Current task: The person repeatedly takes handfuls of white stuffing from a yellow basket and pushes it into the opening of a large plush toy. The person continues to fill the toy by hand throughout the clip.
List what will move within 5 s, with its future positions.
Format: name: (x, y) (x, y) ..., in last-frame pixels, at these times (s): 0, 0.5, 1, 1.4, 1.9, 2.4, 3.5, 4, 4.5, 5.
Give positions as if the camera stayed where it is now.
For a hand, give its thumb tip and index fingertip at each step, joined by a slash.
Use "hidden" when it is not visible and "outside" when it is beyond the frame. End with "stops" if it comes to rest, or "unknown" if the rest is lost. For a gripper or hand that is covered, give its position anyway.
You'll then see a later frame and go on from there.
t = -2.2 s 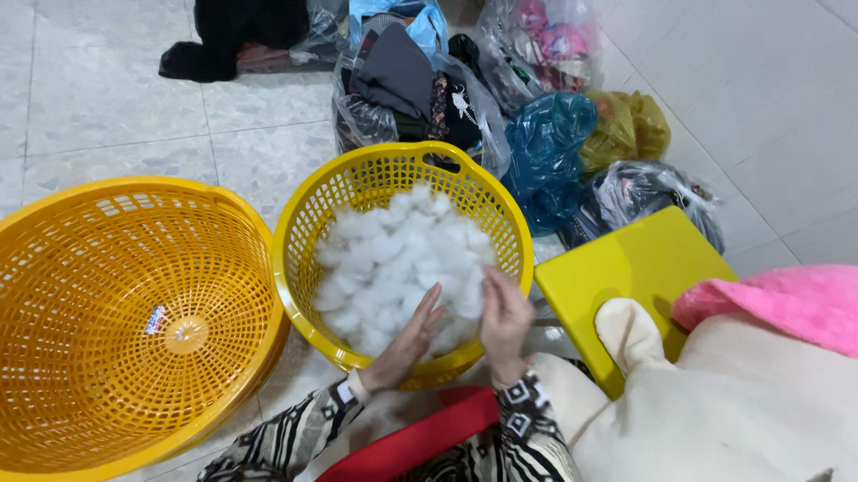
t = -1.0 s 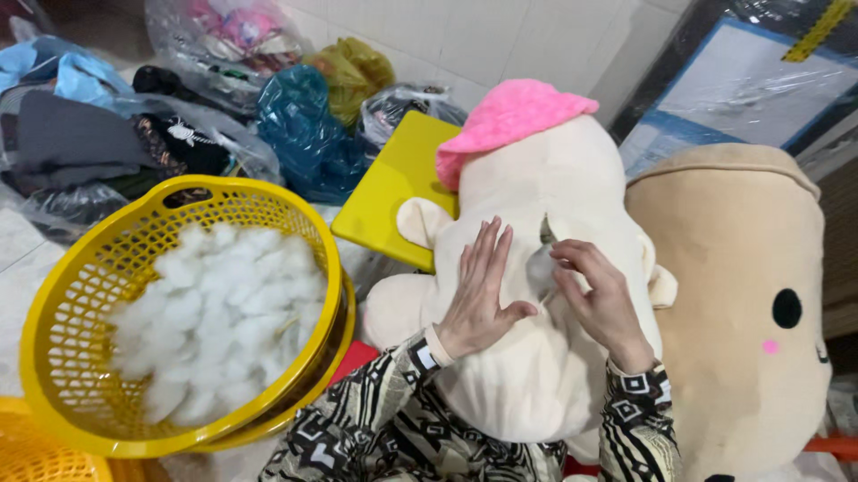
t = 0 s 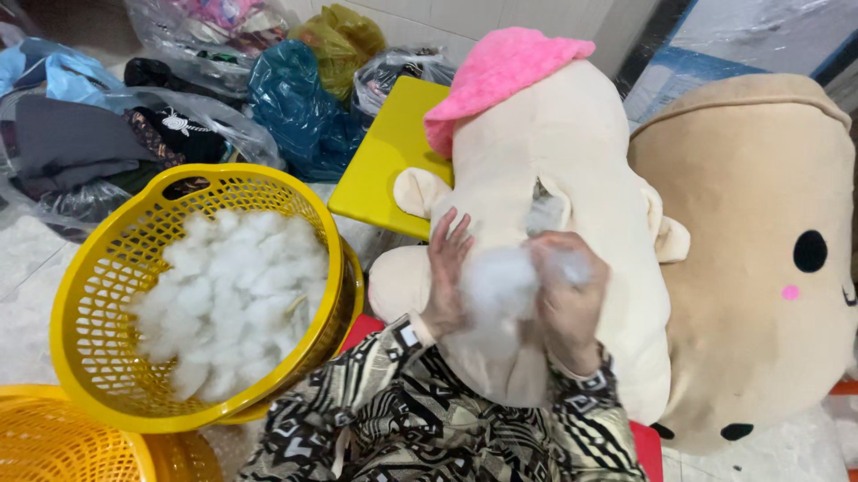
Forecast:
clump of white stuffing: (516, 281) (323, 265) (306, 276) (302, 296) (312, 295) (310, 291) (245, 330) (207, 275) hidden hidden
left hand: (479, 317)/(438, 221) (310, 269)/(306, 237) (101, 347)/(81, 327) (251, 330)/(206, 300) (148, 326)/(133, 301) (257, 321)/(208, 290) (256, 352)/(247, 342) (257, 354)/(265, 350) (252, 354)/(250, 360) (198, 310)/(128, 282)
right hand: (536, 249)/(532, 244) (332, 266)/(330, 242) (318, 282)/(320, 279) (307, 283)/(300, 286) (312, 285)/(311, 289) (309, 284)/(305, 288) (267, 317)/(257, 301) (253, 275)/(243, 262) (293, 321)/(280, 290) (284, 355)/(268, 314)

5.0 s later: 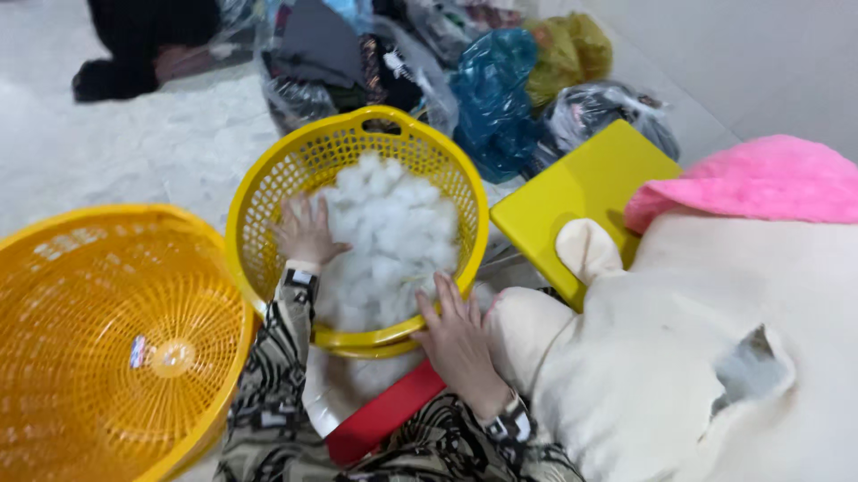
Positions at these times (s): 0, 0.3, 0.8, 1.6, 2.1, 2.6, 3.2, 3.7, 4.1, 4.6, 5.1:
clump of white stuffing: hidden hidden hidden hidden (759, 431) (671, 407) (696, 383) (559, 294) (438, 289) (366, 270) (394, 256)
left hand: (355, 238)/(319, 186) (496, 256)/(484, 193) (698, 451)/(710, 345) (681, 459)/(694, 359) (682, 464)/(694, 359) (644, 415)/(666, 341) (700, 402)/(713, 358) (548, 325)/(562, 267) (434, 278)/(449, 266) (346, 263)/(353, 253) (383, 267)/(383, 247)
right hand: (418, 333)/(425, 289) (696, 363)/(709, 339) (748, 368)/(780, 336) (745, 397)/(781, 371) (768, 436)/(766, 415) (664, 430)/(663, 417) (682, 434)/(805, 385) (561, 319)/(607, 276) (470, 273)/(465, 259) (475, 219)/(480, 192) (399, 269)/(406, 237)

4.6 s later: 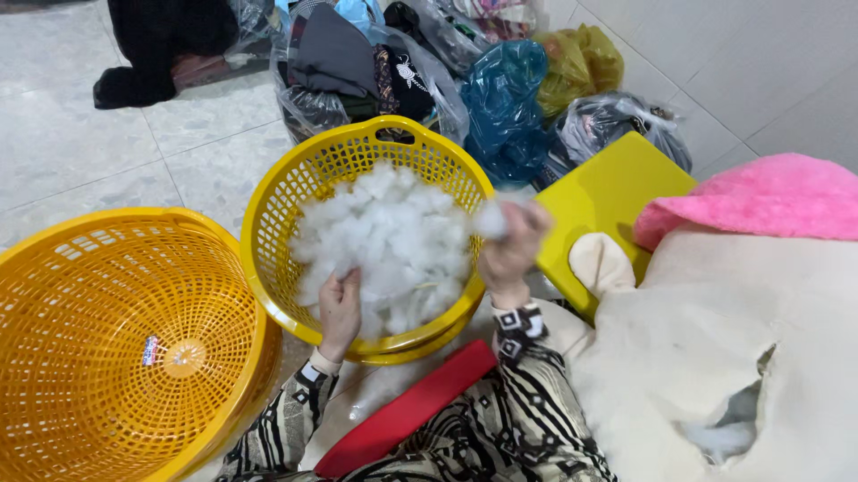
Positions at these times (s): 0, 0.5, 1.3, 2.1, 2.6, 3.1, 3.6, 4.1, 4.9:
clump of white stuffing: (378, 278) (405, 263) (445, 269) (440, 269) (446, 272) (443, 271) (399, 284) (367, 245) hidden
left hand: (357, 270)/(363, 260) (393, 273)/(392, 253) (330, 258)/(324, 220) (316, 269)/(305, 242) (434, 294)/(420, 241) (415, 287)/(420, 280) (404, 276)/(401, 275) (382, 260)/(375, 247) (423, 259)/(403, 216)
right hand: (489, 230)/(495, 204) (410, 276)/(417, 244) (431, 275)/(461, 244) (436, 275)/(437, 260) (445, 276)/(448, 259) (492, 254)/(487, 249) (440, 265)/(444, 227) (420, 294)/(432, 289) (436, 302)/(443, 288)

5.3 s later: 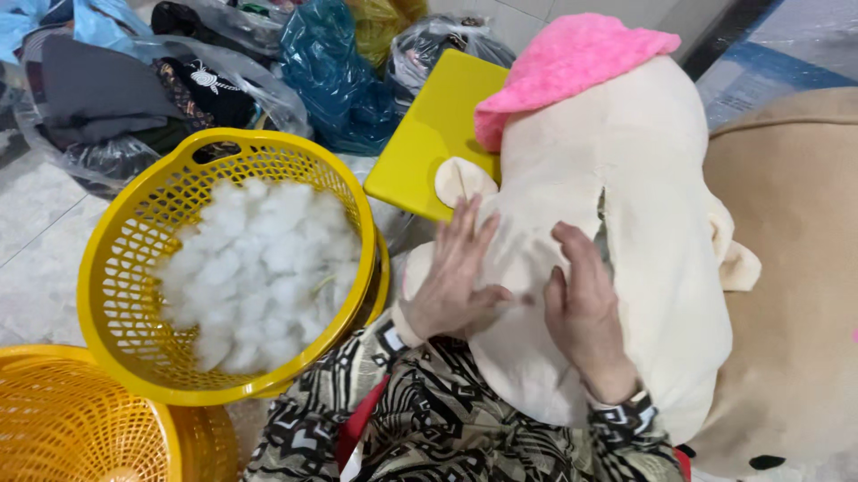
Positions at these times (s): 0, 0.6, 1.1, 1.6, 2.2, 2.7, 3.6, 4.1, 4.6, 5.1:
cream plush toy with pink hat: (603, 228) (624, 225) (621, 240) (626, 233) (634, 241) (617, 246) (475, 224) stops
clump of white stuffing: hidden (632, 256) (617, 180) (620, 232) (600, 273) (308, 200) (298, 272) (287, 275) (310, 267) (305, 272)
left hand: (509, 295)/(490, 216) (596, 355)/(589, 255) (595, 356)/(550, 236) (632, 319)/(636, 205) (588, 269)/(609, 254) (312, 207)/(308, 189) (131, 309)/(131, 287) (286, 298)/(237, 248) (132, 295)/(131, 289) (254, 293)/(219, 268)
right hand: (538, 273)/(544, 227) (621, 284)/(625, 274) (650, 207)/(646, 192) (622, 273)/(631, 234) (584, 310)/(649, 225) (575, 306)/(641, 199) (322, 271)/(312, 257) (308, 281)/(297, 259) (318, 260)/(306, 250) (313, 257)/(310, 245)

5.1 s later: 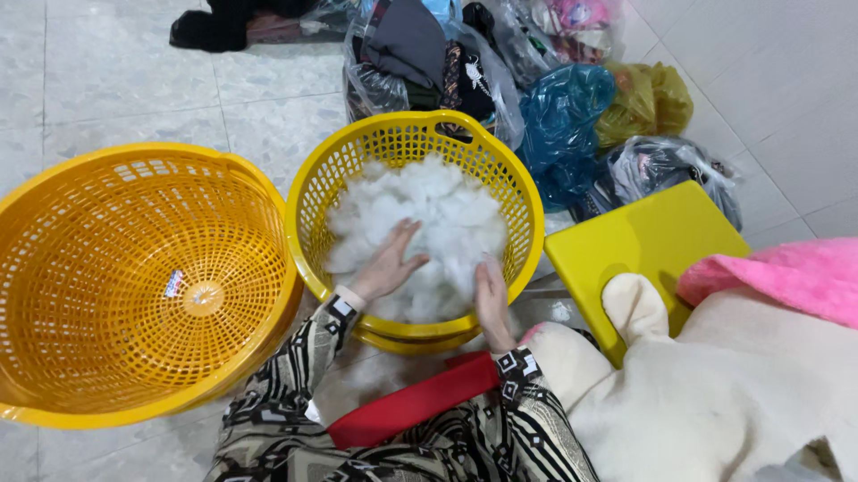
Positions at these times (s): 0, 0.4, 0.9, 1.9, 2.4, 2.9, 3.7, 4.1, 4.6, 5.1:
cream plush toy with pink hat: (744, 388) (744, 388) (744, 388) outside outside outside (747, 404) stops
clump of white stuffing: (463, 272) (577, 228) hidden hidden hidden hidden hidden hidden hidden hidden
large wad of white stuffing: outside outside outside outside outside (704, 449) (455, 246) (437, 280) (389, 289) (440, 273)
left hand: (425, 261)/(413, 223) (409, 276)/(410, 274) (396, 279)/(394, 266) outside outside (744, 408)/(759, 419) (464, 281)/(462, 209) (442, 286)/(448, 259) (404, 284)/(402, 262) (405, 266)/(431, 255)
right hand: (479, 266)/(480, 254) (580, 244)/(582, 239) (460, 296)/(473, 285) outside outside outside (474, 307)/(492, 245) (484, 258)/(479, 249) (629, 253)/(647, 239) (440, 289)/(471, 228)

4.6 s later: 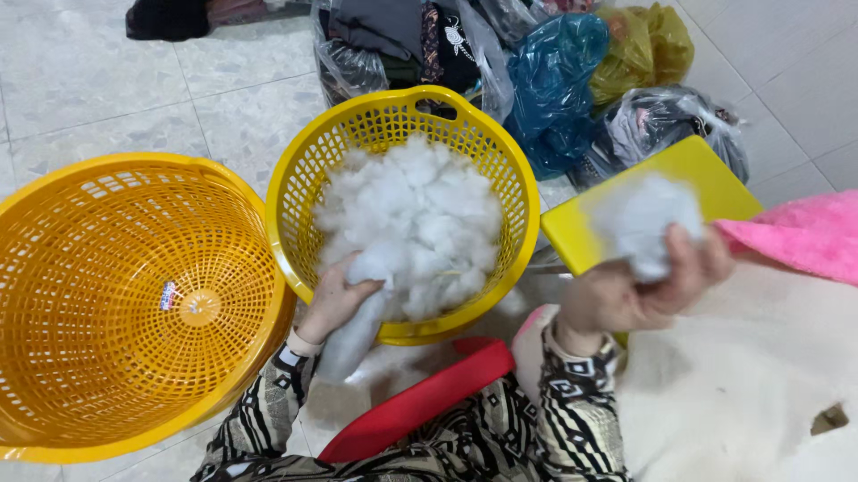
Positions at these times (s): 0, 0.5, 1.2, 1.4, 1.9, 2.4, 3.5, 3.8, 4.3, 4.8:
large wad of white stuffing: (369, 288) (421, 267) (449, 270) (453, 272) (434, 273) (438, 288) (414, 274) (397, 297) (401, 297) (415, 308)
left hand: (382, 284)/(379, 260) (381, 264)/(411, 248) (338, 241)/(339, 217) (315, 231)/(306, 196) (422, 293)/(427, 225) (439, 267)/(441, 262) (424, 279)/(424, 239) (413, 286)/(411, 267) (420, 294)/(407, 245) (431, 304)/(423, 286)
right hand: (619, 241)/(638, 226) (419, 290)/(447, 220) (451, 282)/(456, 259) (453, 276)/(463, 246) (428, 294)/(447, 246) (430, 288)/(439, 272) (448, 263)/(453, 243) (560, 233)/(556, 236) (473, 255)/(476, 230) (475, 264)/(465, 252)

